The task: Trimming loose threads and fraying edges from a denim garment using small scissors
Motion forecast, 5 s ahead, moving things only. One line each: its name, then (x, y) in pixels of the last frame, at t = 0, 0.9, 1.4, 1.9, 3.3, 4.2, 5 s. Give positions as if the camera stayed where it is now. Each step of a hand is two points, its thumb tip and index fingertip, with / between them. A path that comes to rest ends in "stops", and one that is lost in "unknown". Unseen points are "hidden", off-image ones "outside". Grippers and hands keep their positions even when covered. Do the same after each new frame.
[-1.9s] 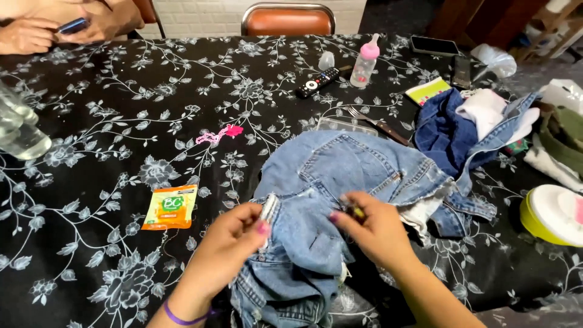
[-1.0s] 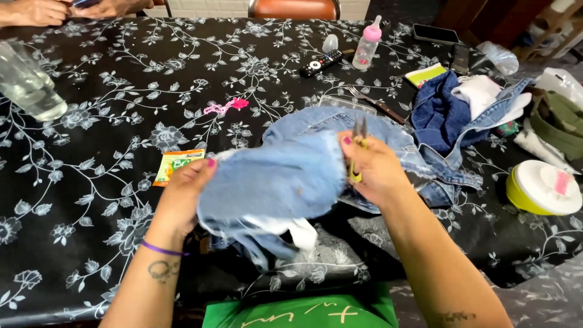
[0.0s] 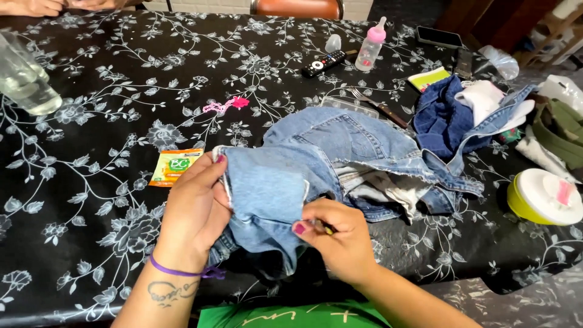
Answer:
light blue denim garment: (310, 178) (319, 185) (333, 188) (329, 184) (324, 190) (318, 198) (315, 197)
small yellow thread snips: (323, 227) (381, 196) (395, 204) (388, 198) (369, 202) (355, 201) (338, 168)
left hand: (225, 161)/(231, 151) (220, 212)/(214, 234) (241, 208)/(238, 224) (241, 201)/(225, 227) (281, 272)/(249, 278) (273, 243)/(288, 205) (283, 189)/(284, 158)
right hand: (295, 225)/(300, 228) (366, 197)/(363, 195) (381, 199)/(377, 203) (371, 196)/(371, 194) (336, 201)/(369, 188) (324, 203)/(318, 195) (327, 166)/(322, 155)

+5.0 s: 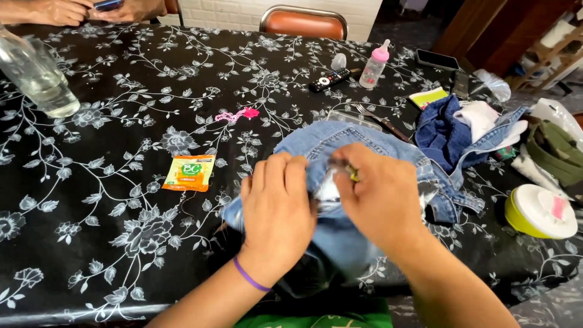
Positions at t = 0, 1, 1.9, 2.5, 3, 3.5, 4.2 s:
light blue denim garment: (330, 200) (325, 186) (334, 175) (330, 175) (322, 171) (325, 172) (330, 169)
small yellow thread snips: (352, 174) hidden (361, 159) (368, 193) (331, 213) (323, 207) hidden
left hand: (300, 193)/(302, 163) (296, 149)/(294, 166) (306, 168)/(308, 145) (290, 195)/(269, 193) (281, 154)/(286, 160) (297, 175)/(280, 169) (318, 194)/(309, 182)
right hand: (341, 172)/(337, 161) (314, 165)/(333, 154) (347, 155)/(346, 163) (359, 209)/(350, 215) (317, 214)/(313, 219) (297, 227)/(303, 204) (330, 199)/(326, 198)

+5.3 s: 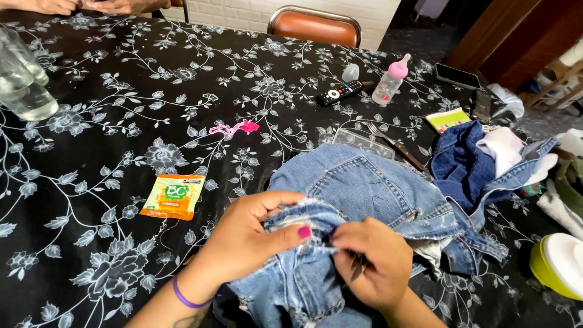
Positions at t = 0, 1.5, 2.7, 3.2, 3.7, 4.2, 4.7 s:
small yellow thread snips: (357, 262) (355, 232) (376, 214) (346, 256) (337, 255) (345, 254) (342, 254)
left hand: (308, 233)/(311, 204) (316, 245)/(314, 228) (315, 222)/(319, 219) (308, 218)/(319, 216) stops
right hand: (340, 250)/(332, 246) (341, 228)/(334, 221) (351, 214)/(351, 209) (349, 238)/(318, 264) (339, 235)/(317, 266) (348, 232)/(326, 265) (346, 232)/(324, 261)

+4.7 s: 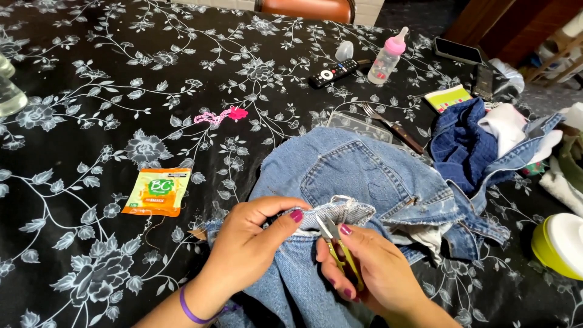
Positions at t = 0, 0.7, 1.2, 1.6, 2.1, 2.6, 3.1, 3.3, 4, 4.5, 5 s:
small yellow thread snips: (337, 248) (335, 246) (337, 245) (336, 246) (358, 237) (339, 249) (343, 247) (401, 223) (343, 247) stops
left hand: (298, 216)/(310, 212) (310, 224)/(313, 214) (304, 216)/(315, 210) (302, 217)/(315, 211) (309, 223)/(320, 218) (303, 218)/(317, 212) (306, 223)/(322, 216) (305, 222)/(321, 218) (309, 223)/(321, 214) (313, 227)/(324, 218) (309, 222)/(317, 213)
right hand: (341, 224)/(318, 256) (336, 229)/(322, 254) (340, 228)/(322, 256) (340, 228)/(321, 258) (365, 218)/(342, 244) (343, 229)/(326, 259) (345, 229)/(326, 258) (414, 208)/(387, 230) (347, 229)/(329, 261) (340, 232)/(330, 258) (343, 232)/(329, 264)

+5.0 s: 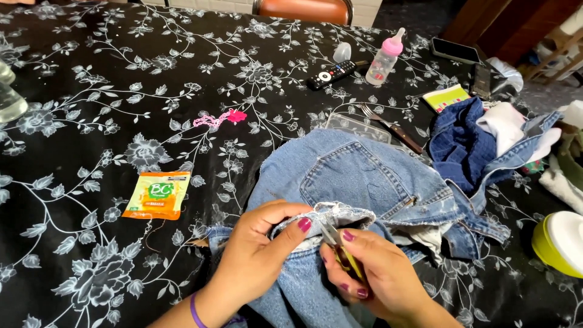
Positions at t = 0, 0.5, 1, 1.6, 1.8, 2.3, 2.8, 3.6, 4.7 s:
small yellow thread snips: (340, 251) (340, 249) (342, 251) (341, 249) (341, 250) (387, 226) (354, 244) (327, 271) (328, 261)
left hand: (307, 223)/(315, 214) (309, 225)/(316, 215) (306, 225)/(313, 213) (307, 225)/(315, 214) (308, 226)/(315, 215) (335, 254)/(343, 257) (305, 224)/(306, 225) (297, 227)/(304, 199) (302, 235)/(310, 206)
right hand: (341, 233)/(328, 265) (342, 231)/(327, 260) (345, 235)/(331, 270) (344, 232)/(329, 265) (345, 232)/(330, 263) (396, 211)/(374, 234) (355, 223)/(336, 255) (327, 244)/(305, 275) (329, 242)/(310, 271)

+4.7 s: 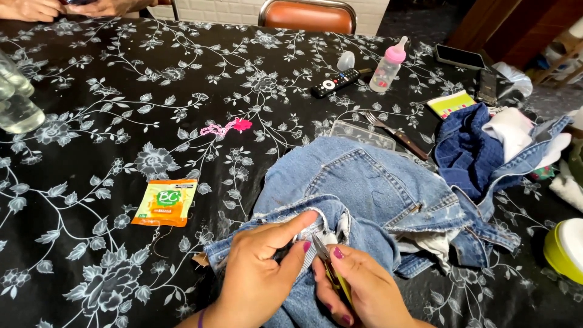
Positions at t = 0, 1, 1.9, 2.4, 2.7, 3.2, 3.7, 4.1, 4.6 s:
right hand: (333, 248)/(314, 278) (332, 248)/(320, 275) (332, 246)/(319, 273) (330, 245)/(318, 272) (328, 243)/(320, 271) (330, 243)/(319, 271) (330, 242)/(324, 270) stops

